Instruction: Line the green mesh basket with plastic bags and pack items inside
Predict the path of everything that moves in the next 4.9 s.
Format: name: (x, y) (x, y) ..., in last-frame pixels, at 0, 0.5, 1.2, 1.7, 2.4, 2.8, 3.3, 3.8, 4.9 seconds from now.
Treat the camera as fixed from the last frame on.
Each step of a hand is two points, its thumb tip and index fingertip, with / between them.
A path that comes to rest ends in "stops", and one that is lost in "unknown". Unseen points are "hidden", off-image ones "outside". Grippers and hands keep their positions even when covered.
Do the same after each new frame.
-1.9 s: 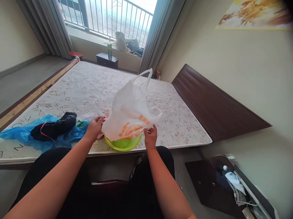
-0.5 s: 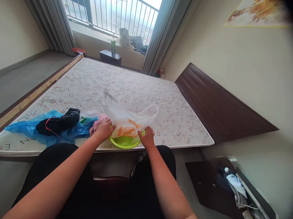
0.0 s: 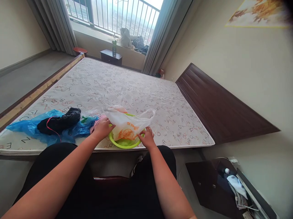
white plastic bag with orange print: (127, 126) (126, 127) (130, 128) (129, 132) (125, 134) stops
left hand: (114, 125)/(113, 124) (117, 123)/(112, 113) (124, 137)/(133, 128) (117, 140)/(119, 141) (117, 143)/(114, 146) stops
right hand: (139, 134)/(140, 135) (144, 129)/(144, 124) (136, 136)/(134, 136) (134, 145)/(133, 146) (136, 145)/(135, 143) stops

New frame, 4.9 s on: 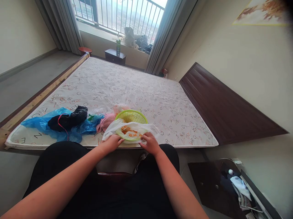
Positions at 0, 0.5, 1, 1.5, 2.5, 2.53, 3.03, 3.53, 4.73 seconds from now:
white plastic bag with orange print: (130, 131) (130, 131) (130, 131) (131, 131) (130, 130) (130, 130) (129, 129) (131, 127) (126, 136)
green mesh basket: (131, 124) (131, 124) (131, 124) (131, 124) (131, 124) (131, 124) (131, 124) (131, 125) (128, 131)
left hand: (124, 139)/(120, 144) (124, 139)/(120, 144) (124, 139)/(120, 144) (124, 136)/(120, 142) (125, 136)/(125, 136) (125, 136)/(125, 136) (119, 131)/(116, 129) (118, 128)/(115, 116) (114, 125)/(117, 116)
right hand: (140, 143)/(141, 141) (139, 143)/(141, 141) (140, 140)/(141, 141) (144, 135)/(145, 136) (144, 135)/(145, 136) (144, 135)/(145, 136) (143, 135)/(144, 131) (141, 135)/(144, 127) (142, 131)/(140, 126)

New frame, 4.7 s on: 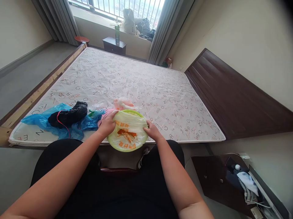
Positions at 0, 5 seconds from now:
left hand: (115, 121)/(118, 111) (110, 110)/(111, 109)
right hand: (144, 127)/(143, 122) (170, 153)/(167, 151)

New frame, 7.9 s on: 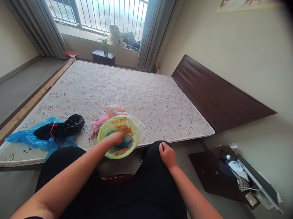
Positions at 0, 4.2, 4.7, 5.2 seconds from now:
white plastic bag with orange print: (120, 135) hidden (130, 129) (130, 131)
green mesh basket: (119, 137) hidden (128, 132) (128, 132)
small crumpled blue plastic bag: (123, 141) (123, 133) (122, 134) (121, 135)
right hand: (161, 145)/(159, 148) (125, 144)/(124, 141) unknown

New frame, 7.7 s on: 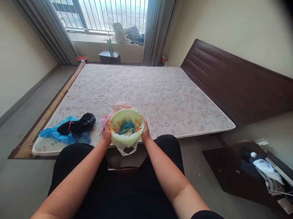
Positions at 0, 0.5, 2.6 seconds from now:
white plastic bag with orange print: (126, 130) (129, 130) (129, 137)
green mesh basket: (126, 128) (129, 129) (129, 136)
right hand: (146, 120)/(138, 120) (146, 118)/(145, 119) (141, 119)/(143, 121)

